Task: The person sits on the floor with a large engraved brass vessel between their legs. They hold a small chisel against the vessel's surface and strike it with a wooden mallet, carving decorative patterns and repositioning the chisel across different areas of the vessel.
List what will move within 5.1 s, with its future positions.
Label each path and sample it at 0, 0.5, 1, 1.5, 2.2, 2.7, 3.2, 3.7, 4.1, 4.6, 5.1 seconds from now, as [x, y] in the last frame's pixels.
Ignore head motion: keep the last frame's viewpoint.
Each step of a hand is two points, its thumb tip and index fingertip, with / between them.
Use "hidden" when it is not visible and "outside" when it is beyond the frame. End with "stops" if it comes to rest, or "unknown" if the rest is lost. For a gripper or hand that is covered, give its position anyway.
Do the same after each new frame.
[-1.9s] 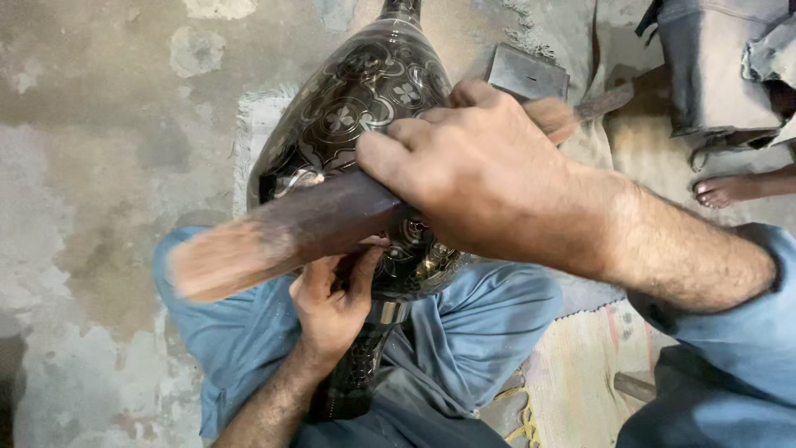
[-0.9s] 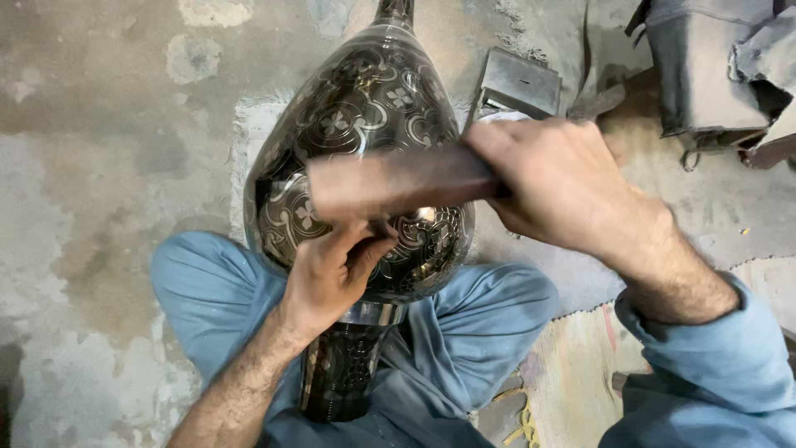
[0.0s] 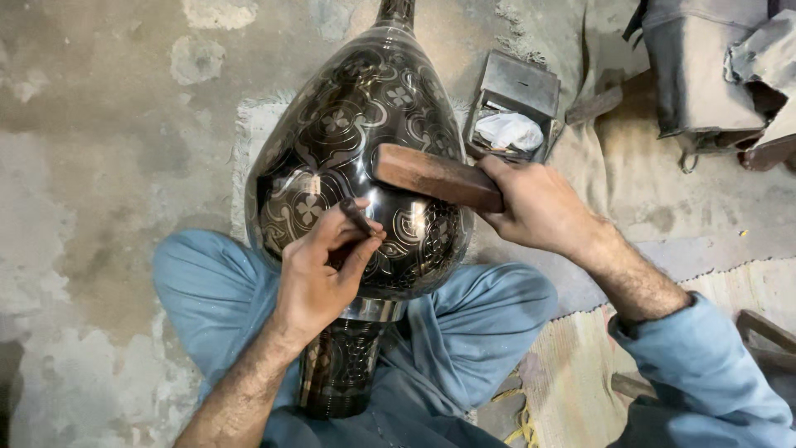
wooden mallet stick: [473, 187] [437, 152] [449, 160] [385, 200] [401, 290] [464, 258] [499, 174] [425, 225] [474, 185] [510, 210] [511, 249]
small dark metal chisel: [361, 220] [361, 221] [356, 234] [345, 258] [331, 290] [338, 276] [346, 262] [354, 247] [360, 235] [408, 219] [417, 239]
left hand: [373, 243]/[363, 204] [371, 241]/[366, 219] [369, 245]/[355, 233] [365, 254]/[348, 239] [369, 283]/[359, 260] [370, 287]/[371, 261] [370, 263]/[346, 246] [358, 265]/[351, 249] [375, 248]/[373, 224] [393, 246]/[409, 211] [405, 256]/[428, 232]
right hand: [488, 209]/[485, 174] [462, 179]/[460, 136] [448, 163]/[426, 136] [420, 178]/[409, 159] [383, 264]/[388, 247] [388, 263]/[402, 241] [481, 176]/[480, 154] [431, 219]/[433, 195] [494, 195]/[487, 159] [505, 235]/[513, 204] [492, 259]/[506, 245]

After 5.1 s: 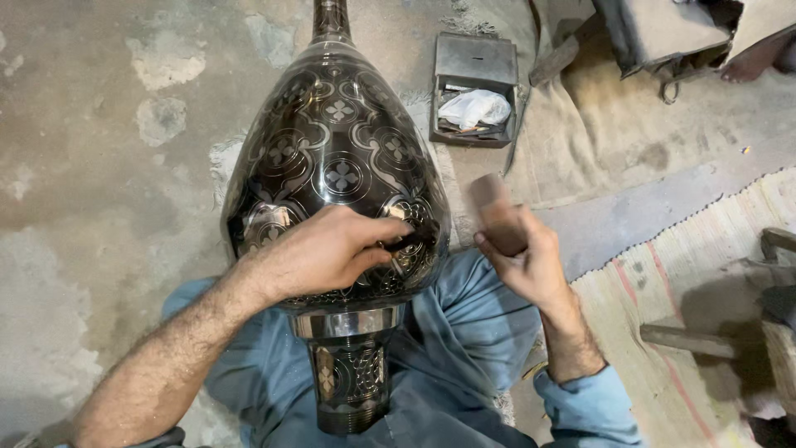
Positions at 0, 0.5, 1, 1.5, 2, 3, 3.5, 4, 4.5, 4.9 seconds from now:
wooden mallet stick: [502, 227] [515, 277] [498, 287] [508, 317] [464, 302] [513, 272] [486, 246] [455, 200] [437, 205] [455, 253]
small dark metal chisel: [400, 241] [421, 264] [419, 274] [416, 289] [410, 291] [421, 260] [406, 242] [341, 241] [278, 240] [366, 226]
left hand: [392, 261]/[410, 232] [390, 274]/[423, 256] [386, 281]/[419, 268] [379, 288]/[421, 284] [371, 288]/[411, 289] [388, 272]/[422, 255] [385, 261]/[410, 238] [350, 264]/[354, 242] [309, 257]/[289, 239] [351, 258]/[363, 221]
right hand: [486, 240]/[497, 224] [476, 274]/[493, 264] [471, 280]/[489, 269] [464, 283]/[495, 276] [440, 290]/[460, 275] [464, 267]/[482, 253] [476, 259]/[496, 235] [480, 214]/[460, 174] [471, 230]/[459, 171] [455, 280]/[466, 255]

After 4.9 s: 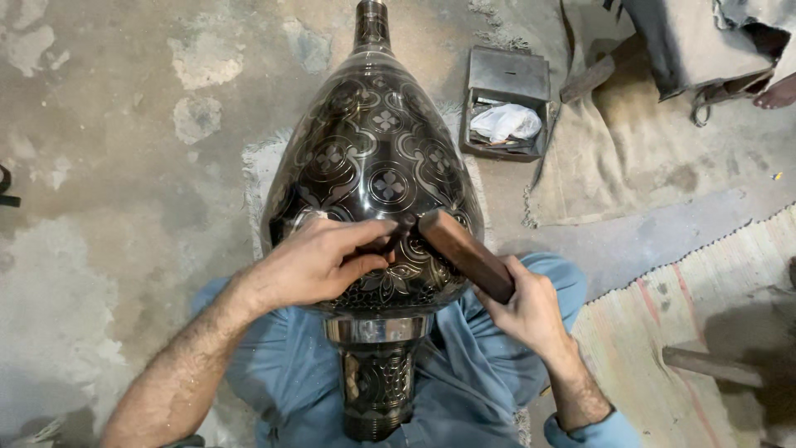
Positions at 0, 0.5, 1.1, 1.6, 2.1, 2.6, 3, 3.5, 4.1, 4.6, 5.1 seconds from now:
wooden mallet stick: [479, 264] [535, 246] [507, 212] [408, 156] [413, 170] [393, 179] [380, 195] [322, 264] [422, 160] [306, 242] [346, 196]
small dark metal chisel: [398, 234] [411, 254] [407, 238] [370, 239] [357, 251] [354, 262] [353, 270] [349, 268] [346, 267] [342, 276] [345, 257]
left hand: [382, 265]/[395, 228] [391, 272]/[427, 246] [390, 263]/[405, 237] [378, 261]/[372, 231] [376, 264]/[359, 247] [378, 269]/[361, 258] [381, 269]/[360, 263] [384, 274]/[372, 261] [374, 268]/[349, 255] [371, 275]/[355, 266] [374, 265]/[350, 255]
right hand: [477, 291]/[489, 267] [494, 269]/[510, 259] [519, 236]/[522, 204] [457, 188]/[451, 138] [409, 171]/[404, 144] [378, 179]/[377, 154] [378, 204]/[369, 178] [342, 246]/[333, 220] [428, 164]/[433, 146] [306, 231]/[313, 197] [338, 192]/[344, 162]

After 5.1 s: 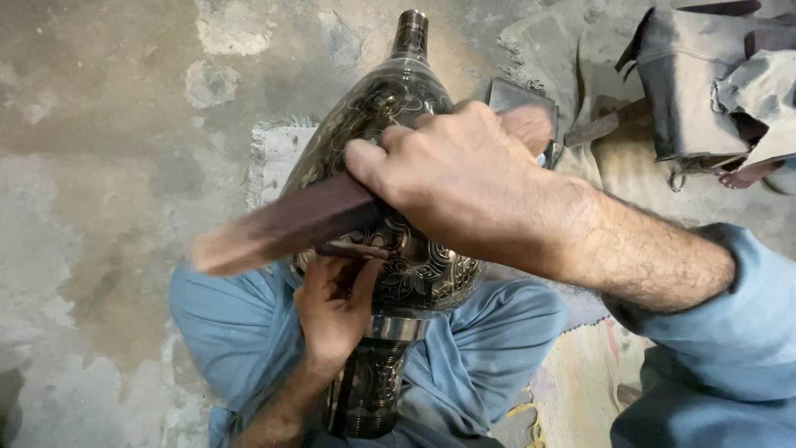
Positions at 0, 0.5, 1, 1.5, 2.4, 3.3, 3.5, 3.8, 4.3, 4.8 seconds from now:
wooden mallet stick: [379, 189] [447, 185] [511, 274] [537, 283] [505, 215] [527, 211] [518, 205] [506, 185] [512, 182] [466, 152]
small dark metal chisel: [348, 251] [385, 231] [431, 267] [417, 211] [426, 225] [429, 234] [427, 228] [414, 221] [388, 229] [392, 210]
left hand: [375, 264]/[354, 250] [390, 253]/[392, 227] [404, 272]/[446, 257] [409, 235]/[431, 205] [409, 248]/[431, 209] [407, 256]/[437, 222] [408, 250]/[435, 217] [400, 247]/[414, 207] [392, 256]/[395, 216] [398, 240]/[397, 203]
right hand: [374, 184]/[385, 156] [483, 211]/[479, 173] [515, 279]/[525, 261] [492, 292]/[513, 277] [504, 237]/[522, 217] [499, 233]/[516, 211] [501, 229]/[517, 206] [506, 220]/[524, 192] [527, 194]/[517, 171] [477, 185]/[491, 162]

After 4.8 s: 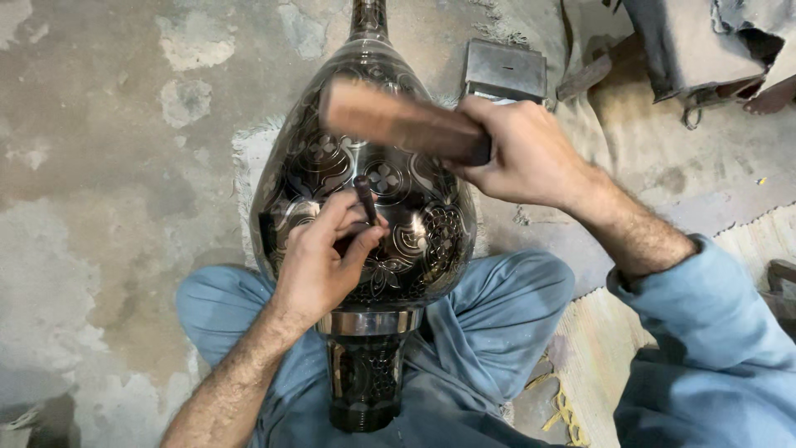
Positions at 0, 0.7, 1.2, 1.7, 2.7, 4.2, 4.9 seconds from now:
wooden mallet stick: [435, 129] [419, 110] [423, 86] [477, 172] [470, 203] [505, 236] [535, 222]
small dark metal chisel: [367, 203] [368, 208] [373, 211] [392, 218] [373, 216] [430, 223] [431, 235]
left hand: [378, 232]/[371, 195] [378, 235]/[370, 199] [381, 238]/[378, 198] [391, 241]/[398, 200] [382, 238]/[373, 209] [411, 249]/[434, 213] [407, 251]/[440, 223]
right hand: [452, 163]/[464, 136] [437, 152]/[445, 115] [432, 162]/[430, 113] [494, 190]/[491, 164] [489, 224]/[494, 199] [490, 252]/[503, 236] [491, 242]/[506, 242]

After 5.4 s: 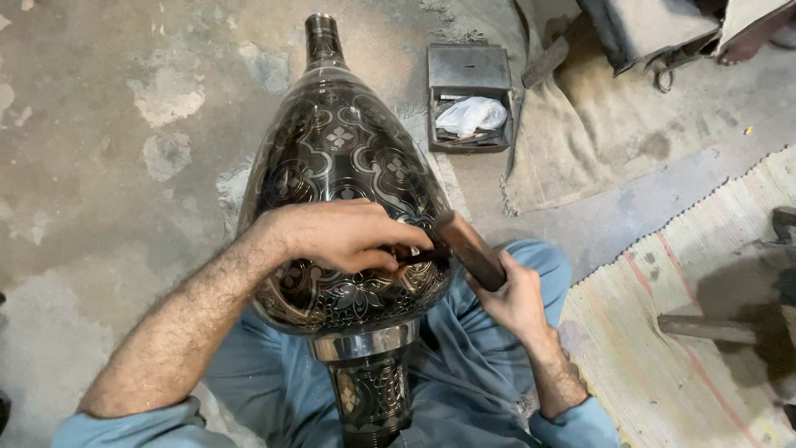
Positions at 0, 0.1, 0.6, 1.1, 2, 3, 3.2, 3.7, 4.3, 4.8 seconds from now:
wooden mallet stick: [475, 255] [471, 254] [496, 260] [537, 209] [461, 192] [480, 174] [500, 205] [520, 239] [496, 217] [499, 141]
small dark metal chisel: [423, 256] [426, 262] [429, 265] [409, 243] [347, 230] [394, 226] [404, 236] [420, 254] [399, 239] [373, 229]
left hand: [396, 271]/[433, 246] [397, 272]/[435, 252] [395, 279]/[436, 258] [385, 264]/[412, 227] [360, 257]/[346, 225] [383, 256]/[395, 218] [381, 261]/[407, 223] [386, 261]/[431, 242] [378, 259]/[406, 223] [365, 255]/[373, 219]
right hand: [468, 273]/[487, 259] [470, 274]/[486, 260] [473, 264]/[493, 249] [485, 233]/[498, 225] [478, 204]/[459, 168] [473, 207]/[475, 170] [468, 224]/[480, 203] [474, 253]/[487, 249] [482, 233]/[500, 220] [463, 198]/[479, 189]

